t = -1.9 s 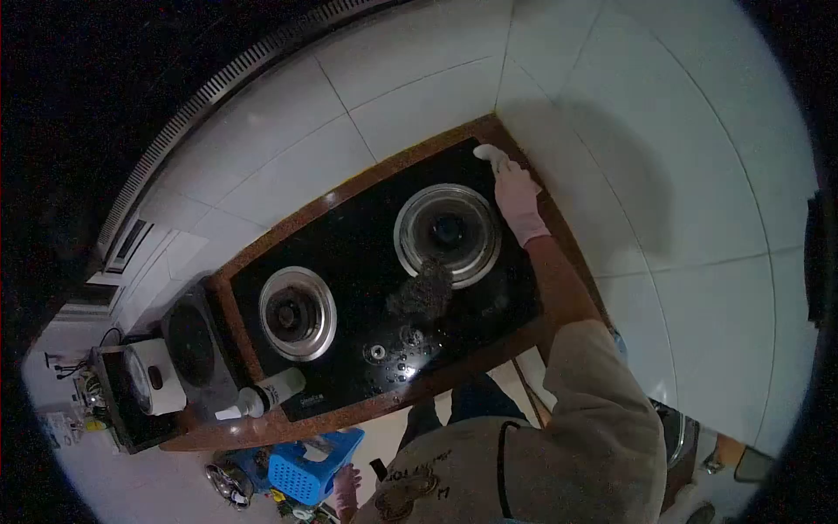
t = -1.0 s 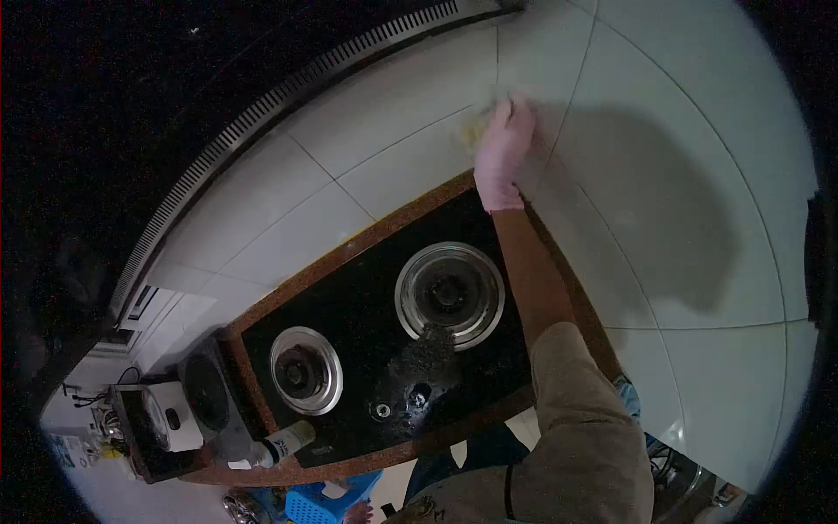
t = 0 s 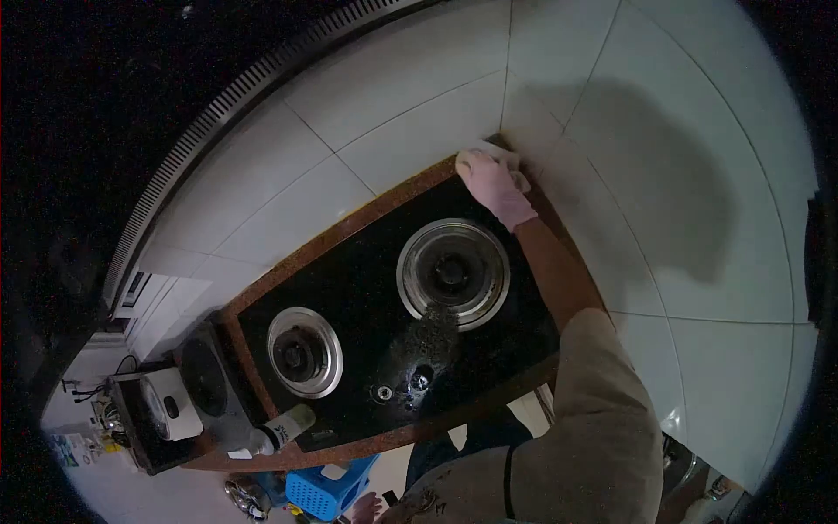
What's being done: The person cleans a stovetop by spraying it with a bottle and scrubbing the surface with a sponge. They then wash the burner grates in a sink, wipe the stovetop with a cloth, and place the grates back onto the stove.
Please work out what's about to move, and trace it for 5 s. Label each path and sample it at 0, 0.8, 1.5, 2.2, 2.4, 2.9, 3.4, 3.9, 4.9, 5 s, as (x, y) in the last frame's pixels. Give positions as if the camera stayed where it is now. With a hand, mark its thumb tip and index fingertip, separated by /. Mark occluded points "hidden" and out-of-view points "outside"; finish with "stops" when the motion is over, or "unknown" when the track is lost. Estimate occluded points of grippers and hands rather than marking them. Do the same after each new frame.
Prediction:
beige cleaning cloth: (498, 160) (579, 295) (597, 412) (604, 400) stops
steel wool scrubber: (432, 334) (432, 334) (432, 334) (449, 319) (497, 293) (493, 249) (472, 230) (490, 248) (498, 289) (497, 296)
white spray bottle: (279, 431) (279, 431) (279, 431) (279, 431) (279, 431) (279, 431) (274, 432) (375, 375) (339, 398) (324, 407)
right hand: (461, 165)/(468, 158) (572, 300)/(583, 280) (592, 382)/(597, 374) (440, 334)/(439, 321) (492, 311)/(492, 294) (493, 263)/(491, 243) (478, 241)/(463, 228) (486, 253)/(486, 233) (500, 311)/(502, 298) (492, 308)/(493, 296)

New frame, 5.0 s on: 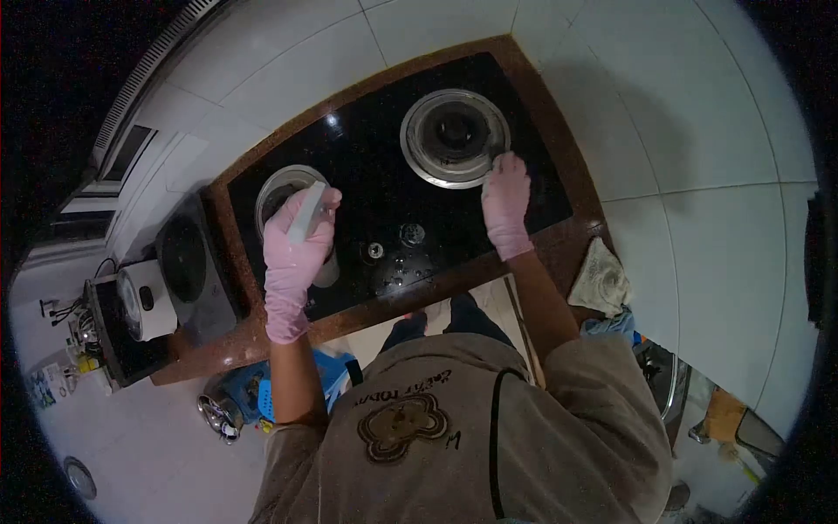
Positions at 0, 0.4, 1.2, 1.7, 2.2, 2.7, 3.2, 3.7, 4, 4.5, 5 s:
steel wool scrubber: (498, 160) (500, 122) (444, 68) (479, 93) (405, 156) (456, 195) (418, 196) (433, 201) (425, 235) (383, 249) (399, 232)
white spray bottle: (316, 240) (299, 259) (264, 316) (270, 287) (272, 301) (274, 319) (271, 322) (271, 323) (273, 327) (265, 334) (261, 328)
left hand: (325, 216)/(334, 195) (301, 243)/(305, 215) (242, 296)/(235, 275) (244, 265)/(238, 245) (260, 289)/(246, 263) (261, 314)/(250, 290) (258, 321)/(245, 295) (256, 319)/(244, 296) (260, 326)/(247, 303) (251, 333)/(240, 311) (245, 329)/(236, 306)
right hand: (492, 170)/(494, 159) (500, 139)/(499, 125) (444, 81)/(434, 76) (483, 103)/(474, 90) (411, 180)/(402, 162) (450, 218)/(447, 201) (412, 192)/(411, 186) (422, 192)/(426, 180) (422, 270)/(423, 245) (389, 275)/(383, 259) (399, 261)/(393, 241)

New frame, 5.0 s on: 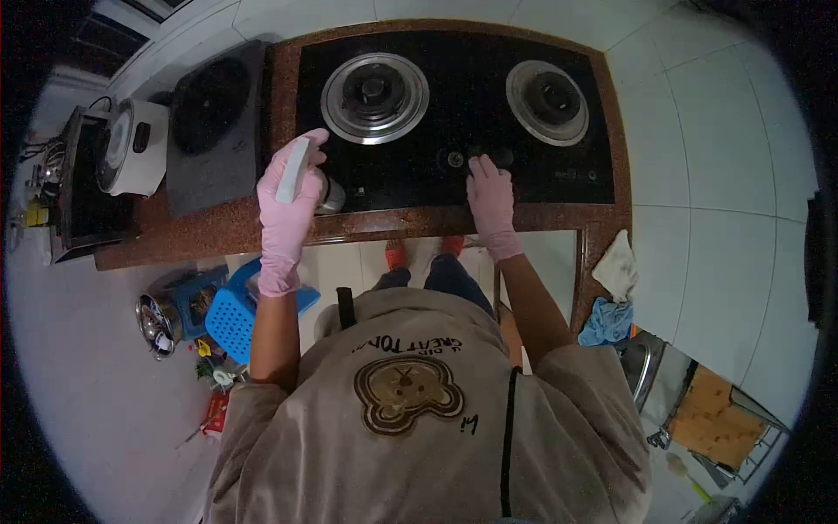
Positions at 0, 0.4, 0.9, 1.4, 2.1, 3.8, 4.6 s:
steel wool scrubber: (478, 156) (458, 145) (446, 177) (468, 156) (406, 156) (471, 100) (639, 222)
white spray bottle: (314, 186) (382, 200) (379, 181) (293, 168) (259, 208) (317, 209) (597, 220)
left hand: (313, 169)/(316, 137) (428, 185)/(431, 169) (414, 167)/(412, 150) (283, 137)/(279, 103) (241, 181)/(233, 150) (313, 188)/(310, 149) (633, 220)/(636, 183)
right hand: (472, 180)/(476, 158) (464, 171)/(461, 150) (452, 191)/(455, 175) (458, 184)/(464, 158) (402, 176)/(404, 167) (486, 118)/(480, 107) (625, 211)/(626, 198)

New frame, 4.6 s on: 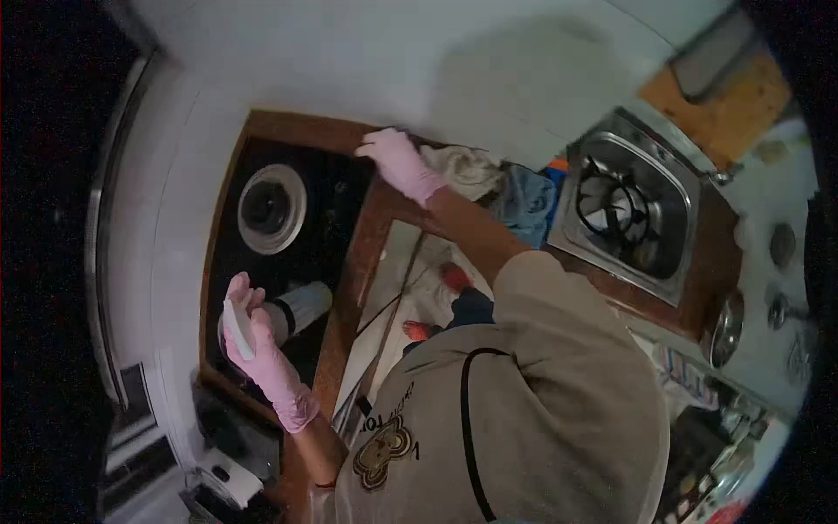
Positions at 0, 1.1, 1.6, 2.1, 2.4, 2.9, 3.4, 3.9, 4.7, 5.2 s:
beige cleaning cloth: (465, 170) (450, 164) (463, 213) (287, 284) (287, 303) (299, 292) (303, 295) (315, 311) (278, 329) (275, 309)
white spray bottle: (281, 317) (381, 142) (388, 136) (388, 143) stops
left hand: (259, 312)/(241, 282) (373, 111)/(360, 90) (391, 145)/(332, 119) (309, 374)/(296, 365) (299, 404)/(290, 395) (285, 411)/(279, 400) (284, 407)/(281, 396) (303, 363)/(297, 353) (285, 327)/(283, 323) (282, 316)/(285, 315)
right hand: (379, 158)/(362, 155) (445, 174)/(450, 164) (466, 195)/(446, 182) (277, 313)/(281, 292) (292, 332)/(275, 319) (292, 316)/(288, 313) (292, 321)/(288, 315) (297, 315)/(298, 311) (313, 320)/(307, 320) (322, 323)/(312, 322)

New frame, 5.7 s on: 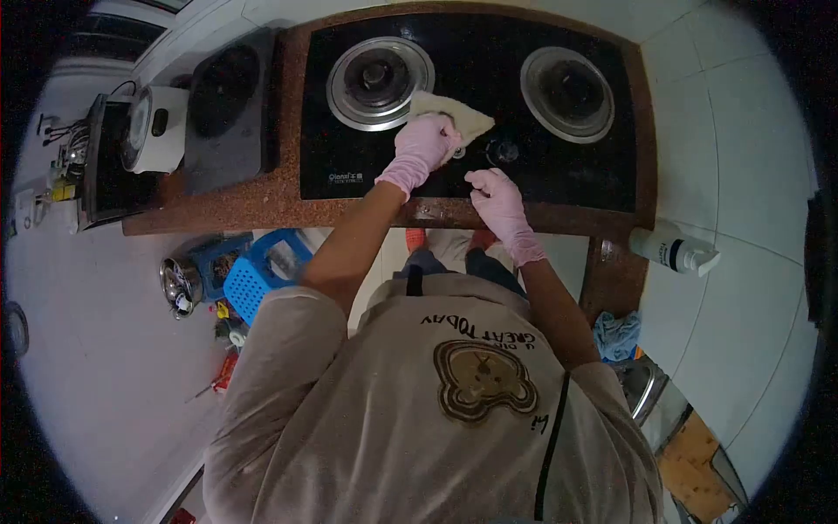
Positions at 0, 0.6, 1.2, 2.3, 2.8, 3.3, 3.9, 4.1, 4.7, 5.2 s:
beige cleaning cloth: (449, 121) (409, 171) (407, 154) (456, 173) (466, 171) (487, 189) (526, 130) (500, 122) (401, 153) (450, 69)
left hand: (455, 139)/(448, 138) (448, 176)/(456, 162) (445, 154)/(446, 145) (431, 182)/(442, 163) (401, 184)/(414, 164) (406, 176)/(422, 157) (395, 186)/(409, 170) (391, 188)/(403, 172) (359, 184)/(367, 165) (461, 106)/(467, 75)
right hand: (474, 193)/(468, 178) (475, 193)/(468, 179) (479, 192)/(471, 179) (456, 187)/(461, 161) (470, 165)/(474, 154) (484, 195)/(488, 171) (534, 137)/(524, 121) (517, 142)/(504, 128) (404, 167)/(406, 156) (485, 101)/(490, 77)

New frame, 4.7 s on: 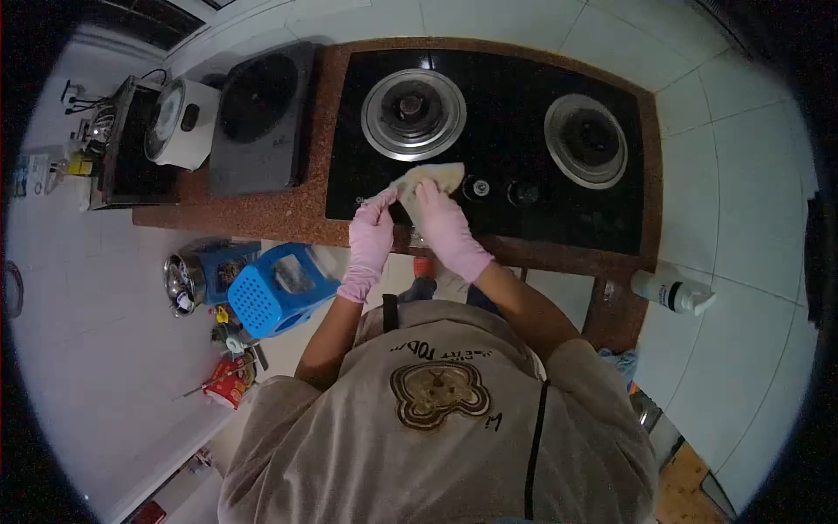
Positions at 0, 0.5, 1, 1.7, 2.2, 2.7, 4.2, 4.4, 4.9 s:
beige cleaning cloth: (427, 185) (481, 109) (461, 62) (343, 118) (338, 203) (391, 227) (399, 162) (435, 149) (416, 150)
left hand: (386, 210)/(396, 193) (488, 145)/(497, 117) (465, 80)/(463, 47) (369, 122)/(330, 115) (363, 198)/(313, 207) (407, 218)/(399, 213) (435, 170)/(429, 162) (474, 153)/(461, 150) (328, 205)/(329, 194)
right hand: (429, 199)/(431, 188) (514, 145)/(520, 122) (574, 206)/(573, 181) (561, 217)/(554, 193) (535, 229)/(523, 210) (553, 238)/(542, 219) (446, 233)/(439, 204) (431, 225)/(431, 196) (397, 169)/(395, 158)

